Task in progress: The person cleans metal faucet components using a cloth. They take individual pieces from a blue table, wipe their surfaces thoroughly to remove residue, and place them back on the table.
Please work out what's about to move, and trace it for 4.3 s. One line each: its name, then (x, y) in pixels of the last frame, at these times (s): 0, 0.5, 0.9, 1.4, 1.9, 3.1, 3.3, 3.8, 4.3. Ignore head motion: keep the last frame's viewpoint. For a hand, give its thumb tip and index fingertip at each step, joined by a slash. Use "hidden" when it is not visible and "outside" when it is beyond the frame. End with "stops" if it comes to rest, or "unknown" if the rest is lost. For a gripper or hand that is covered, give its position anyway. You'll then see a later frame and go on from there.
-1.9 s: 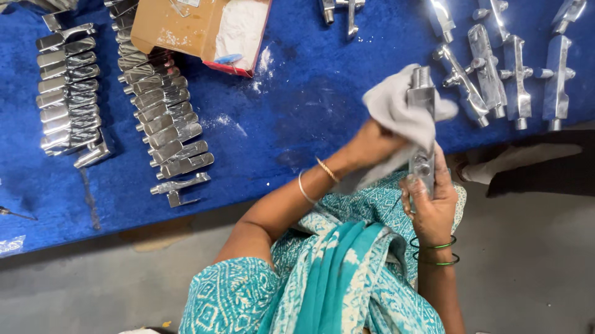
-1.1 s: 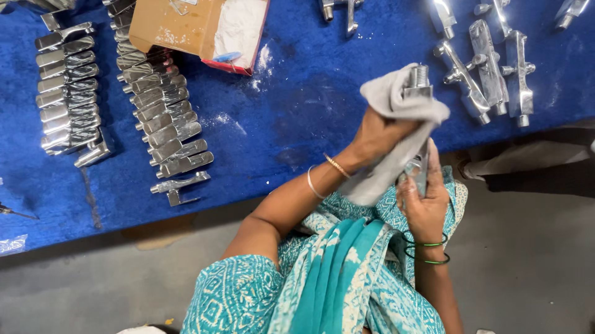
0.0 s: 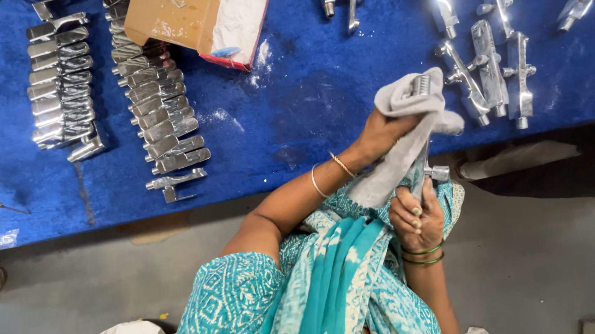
light grey cloth: (407, 125) (393, 129) (353, 117) (353, 117) (356, 114) (345, 74) (359, 61) (399, 114) (411, 121)
chrome faucet body: (420, 148) (422, 155) (472, 146) (563, 87) (549, 74) (549, 74) hidden hidden hidden
chrome faucet body: (444, 14) (444, 14) (444, 14) (444, 14) (444, 14) (393, 103) (392, 119) (399, 167) (394, 171)
left hand: (419, 118)/(423, 98) (402, 112)/(407, 108) (369, 89)/(371, 96) (362, 99)/(364, 100) (364, 99)/(364, 99) (343, 101)/(341, 88) (366, 105)/(361, 80) (412, 149)/(415, 119) (417, 157)/(422, 127)
right hand: (433, 179)/(418, 188) (425, 185)/(411, 191) (464, 185)/(462, 166) (551, 110)/(584, 85) (519, 68)/(534, 53) (402, 132)/(398, 140) (392, 157)/(397, 161) (393, 167)/(398, 177) (392, 171)/(399, 177)

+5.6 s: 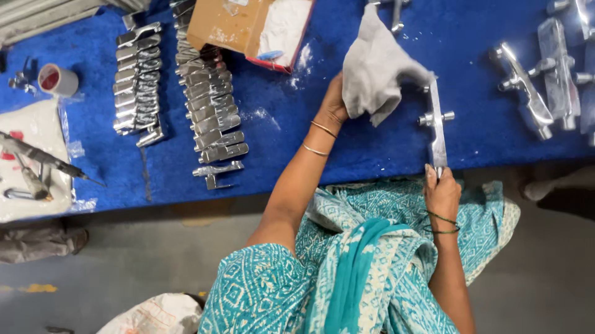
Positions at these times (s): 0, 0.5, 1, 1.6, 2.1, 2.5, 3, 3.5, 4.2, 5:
light grey cloth: (375, 70) (385, 82) (385, 86) (250, 67) (273, 64) (264, 57) (282, 54) (316, 53) (330, 58) (373, 86)
chrome faucet body: (436, 122) (434, 124) (427, 129) (426, 127) (428, 129) (429, 128) (433, 125) (435, 124) (431, 126) (426, 128)
left hand: (361, 73)/(375, 68) (378, 79)/(395, 72) (376, 89)/(393, 80) (261, 76)/(258, 57) (287, 58)/(286, 36) (254, 55)/(263, 47) (266, 51)/(275, 44) (300, 49)/(309, 41) (319, 61)/(329, 55) (370, 77)/(380, 74)

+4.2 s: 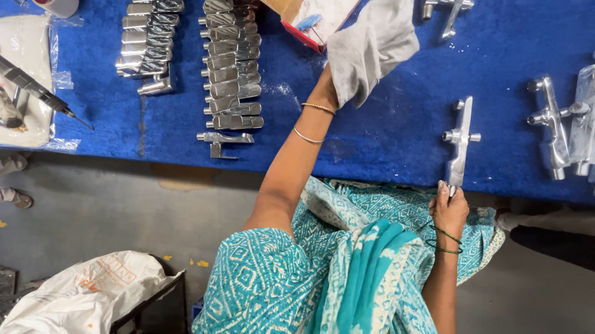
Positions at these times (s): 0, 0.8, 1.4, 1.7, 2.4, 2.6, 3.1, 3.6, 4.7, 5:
light grey cloth: (370, 48) (406, 88) (308, 61) (319, 77) (410, 45) (407, 64) (407, 72) (431, 132) (432, 115) (427, 129)
chrome faucet body: (460, 142) (460, 142) (459, 141) (458, 140) (456, 143) (454, 136) (434, 131) (434, 177) (431, 163) (430, 175)
left hand: (358, 49)/(369, 45) (405, 78)/(416, 78) (330, 76)/(323, 67) (350, 69)/(335, 54) (395, 48)/(406, 48) (393, 65)/(407, 62) (390, 83)/(403, 75) (432, 160)/(444, 136) (433, 139)/(442, 109) (434, 155)/(445, 130)
right hand: (441, 182)/(438, 193) (442, 182)/(439, 193) (450, 186)/(439, 196) (449, 188)/(437, 197) (450, 186)/(437, 193) (458, 181)/(449, 188) (432, 176)/(446, 179) (431, 181)/(443, 184) (424, 183)/(436, 187) (423, 181)/(436, 186)

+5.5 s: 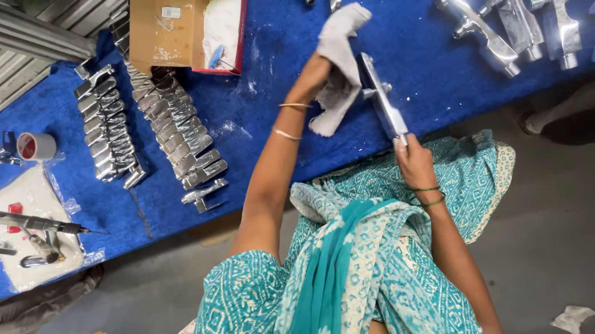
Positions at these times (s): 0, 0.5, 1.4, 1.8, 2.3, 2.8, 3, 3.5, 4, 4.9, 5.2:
light grey cloth: (339, 63) (366, 72) (388, 67) (393, 68) (394, 69) (386, 80) (398, 82) (403, 80) (383, 83) (391, 120) (414, 116)
chrome faucet body: (383, 97) (467, 116) (404, 109) (403, 124) (405, 125) (400, 128) (410, 126) (409, 134) (406, 135) (431, 91) (425, 87)
left hand: (337, 51)/(339, 35) (389, 95)/(385, 63) (394, 89)/(386, 65) (384, 68)/(392, 66) (387, 61)/(392, 51) (383, 53)/(393, 49) (403, 96)/(401, 69) (402, 94)/(406, 76) (380, 73)/(389, 62) (405, 127)/(411, 112) (420, 109)/(420, 103)
right hand: (396, 141)/(402, 145) (473, 176)/(459, 188) (414, 174)/(409, 181) (406, 185)/(403, 191) (405, 189)/(405, 193) (407, 193)/(406, 198) (409, 192)/(408, 199) (405, 192)/(397, 188) (400, 193)/(412, 182) (411, 162)/(405, 174) (398, 161)/(405, 176)

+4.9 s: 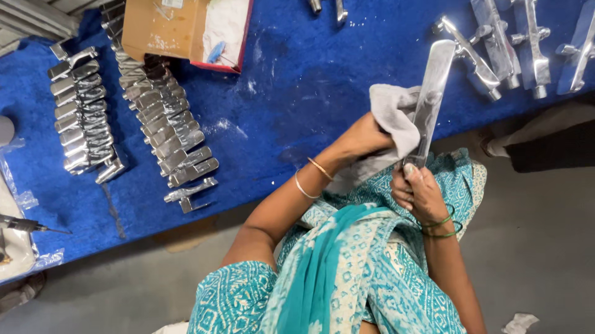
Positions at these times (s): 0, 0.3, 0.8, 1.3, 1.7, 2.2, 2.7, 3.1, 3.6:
light grey cloth: (389, 125) (408, 124) (420, 136) (422, 138) (425, 141) (438, 140) (418, 128) (379, 104) (355, 104)
chrome faucet body: (430, 100) (423, 96) (437, 89) (435, 89) (439, 90) (462, 92) (436, 93) (445, 95) outside
left hand: (402, 133)/(407, 120) (415, 117)/(414, 112) (425, 135)/(426, 111) (422, 140)/(426, 120) (421, 148)/(426, 122) (433, 142)/(440, 127) (425, 117)/(429, 110) (367, 97)/(375, 87) (357, 85)/(356, 85)
right hand: (408, 166)/(400, 177) (394, 165)/(399, 180) (397, 170)/(401, 184) (399, 171)/(402, 184) (406, 173)/(404, 183) (427, 173)/(421, 187) (416, 166)/(423, 186) (444, 161)/(440, 176) (573, 38)/(575, 54)

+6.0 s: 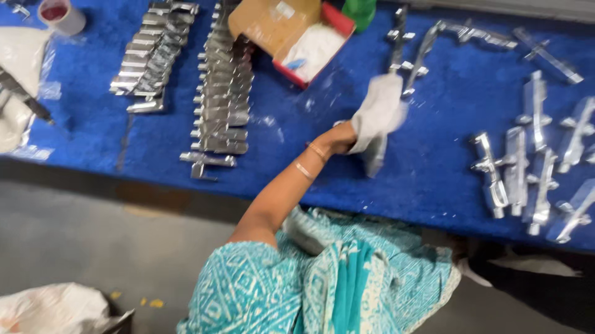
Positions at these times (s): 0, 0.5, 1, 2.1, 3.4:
light grey cloth: (378, 116) (371, 87) (359, 79) (353, 83) (441, 160)
chrome faucet body: (548, 56) (548, 56) (548, 56) outside (446, 200)
left hand: (372, 119)/(380, 119) (374, 66)/(378, 66) (373, 70)/(368, 71) (373, 78)/(366, 85) (436, 163)/(447, 154)

